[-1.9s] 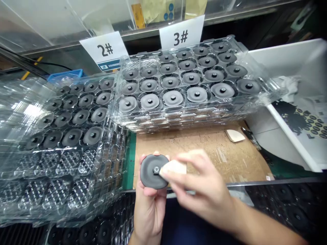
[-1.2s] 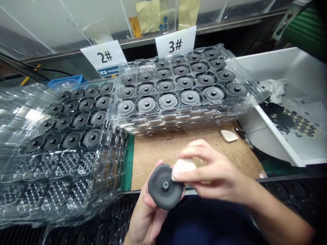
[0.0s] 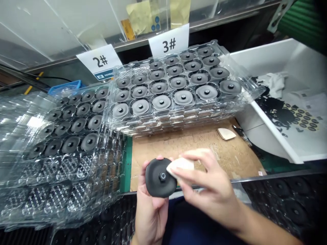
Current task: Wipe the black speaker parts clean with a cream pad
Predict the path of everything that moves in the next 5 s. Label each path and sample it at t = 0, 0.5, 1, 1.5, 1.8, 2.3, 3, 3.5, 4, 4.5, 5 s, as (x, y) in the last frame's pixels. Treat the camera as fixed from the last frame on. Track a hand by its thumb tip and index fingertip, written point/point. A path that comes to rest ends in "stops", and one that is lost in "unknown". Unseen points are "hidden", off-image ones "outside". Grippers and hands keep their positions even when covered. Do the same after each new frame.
black oval speaker part: (161, 178) (158, 176) (161, 179) (154, 176) (159, 170) (158, 181) hidden hidden hidden (156, 160) (155, 176)
cream wedge-shaped pad: (180, 167) (181, 165) (172, 169) (186, 168) (196, 181) (151, 169) (150, 159) (162, 160) (151, 168) (178, 160) (151, 166)
left hand: (162, 196)/(147, 166) (162, 196)/(142, 169) (160, 188)/(146, 163) (155, 185)/(143, 162) (152, 178)/(153, 156) (163, 177)/(159, 158) (164, 178)/(159, 161) unknown
right hand: (185, 189)/(173, 183) (183, 183)/(173, 175) (183, 185)/(170, 170) (189, 176)/(179, 168) (195, 164)/(189, 169) (162, 180)/(153, 176) (161, 173)/(150, 169) (168, 164)/(158, 168) (167, 154)/(155, 160) (181, 158)/(176, 156) (154, 169)/(144, 169)

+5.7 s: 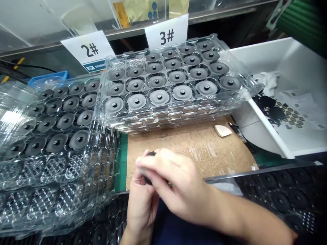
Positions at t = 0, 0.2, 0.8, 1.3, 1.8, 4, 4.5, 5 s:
black oval speaker part: (149, 171) (159, 169) (156, 168) (149, 163) (157, 169) hidden (162, 186) (170, 185)
cream wedge-shaped pad: (142, 167) (175, 175) (172, 168) (180, 169) (172, 181) (150, 191) (174, 157) (174, 157)
left hand: (159, 178)/(149, 156) (162, 181)/(150, 155) (156, 174)/(146, 154) (141, 170)/(137, 153) (153, 175)/(149, 155) unknown
right hand: (157, 177)/(143, 172) (173, 175)/(162, 175) (171, 173)/(160, 173) (180, 165)/(175, 163) (173, 177)/(162, 177) (166, 190)/(151, 191) (178, 155)/(171, 152) (184, 170)/(179, 164)

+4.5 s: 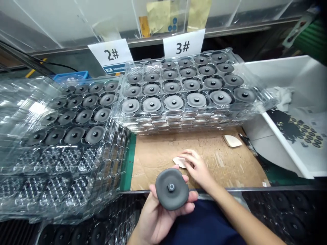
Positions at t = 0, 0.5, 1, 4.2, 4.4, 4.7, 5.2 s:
black oval speaker part: (172, 189) (179, 188) (178, 208) (86, 159) stops
black oval speaker part: hidden hidden hidden hidden hidden (236, 236) (177, 172)
left hand: (155, 182)/(172, 170) (184, 206)/(150, 175) outside/(164, 172) outside outside/(163, 230) outside/(205, 200) (168, 175)/(172, 161)
right hand: (185, 160)/(178, 157) (194, 175)/(188, 169) (186, 226)/(180, 214) unknown

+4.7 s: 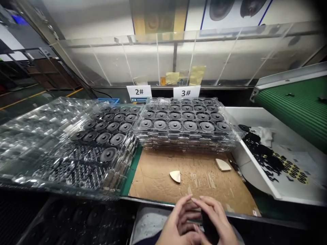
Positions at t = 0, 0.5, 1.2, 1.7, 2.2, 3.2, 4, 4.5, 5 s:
black oval speaker part: (210, 227) (171, 177) (158, 164) (169, 165) (173, 169) (176, 176) (175, 169) (181, 170) (180, 172)
cream wedge-shaped pad: (175, 176) (175, 176) (174, 178) (174, 170) (172, 155) (169, 160) (178, 169) (186, 164) (175, 161)
left hand: (195, 239)/(189, 197) (164, 176)/(168, 169) (152, 163)/(156, 159) (168, 164)/(168, 159) (175, 167)/(175, 160) (174, 170)/(177, 165) (173, 168)/(171, 159) (177, 169)/(176, 161) unknown
right hand: (199, 223)/(194, 202) (178, 186)/(181, 164) (175, 176)/(171, 172) (173, 163)/(167, 159) (179, 162)/(173, 155) (183, 159)/(174, 156) (181, 165)/(174, 162) (192, 167)/(184, 164) (188, 161)/(179, 161)

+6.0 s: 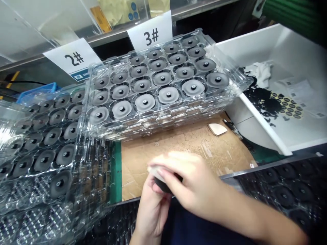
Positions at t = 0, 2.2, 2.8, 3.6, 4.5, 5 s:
black oval speaker part: (165, 182) (169, 188) (166, 175) (158, 164) (155, 195) outside
cream wedge-shaped pad: (158, 171) hidden (186, 156) (186, 159) (165, 213) outside
left hand: (159, 177)/(159, 159) (167, 185)/(162, 167) (160, 182)/(157, 159) (148, 170)/(154, 154) (147, 206)/(140, 169) unknown
right hand: (165, 180)/(152, 178) (177, 178)/(160, 184) (191, 162)/(179, 152) (186, 156)/(179, 153) (177, 229)/(159, 213) unknown

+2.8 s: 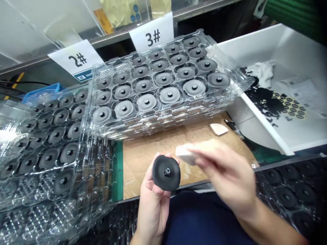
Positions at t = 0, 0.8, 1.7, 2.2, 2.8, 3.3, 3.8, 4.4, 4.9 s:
black oval speaker part: (167, 173) (159, 162) (156, 192) outside hidden (143, 159) (145, 144) (145, 147) (142, 159)
cream wedge-shaped pad: (187, 154) (187, 157) (166, 208) outside outside (179, 142) (176, 142) (177, 158) (139, 162)
left hand: (161, 179)/(158, 157) (149, 168)/(156, 153) (148, 202)/(141, 167) unknown
right hand: (191, 160)/(180, 149) (187, 155)/(180, 152) (177, 223)/(161, 208) unknown

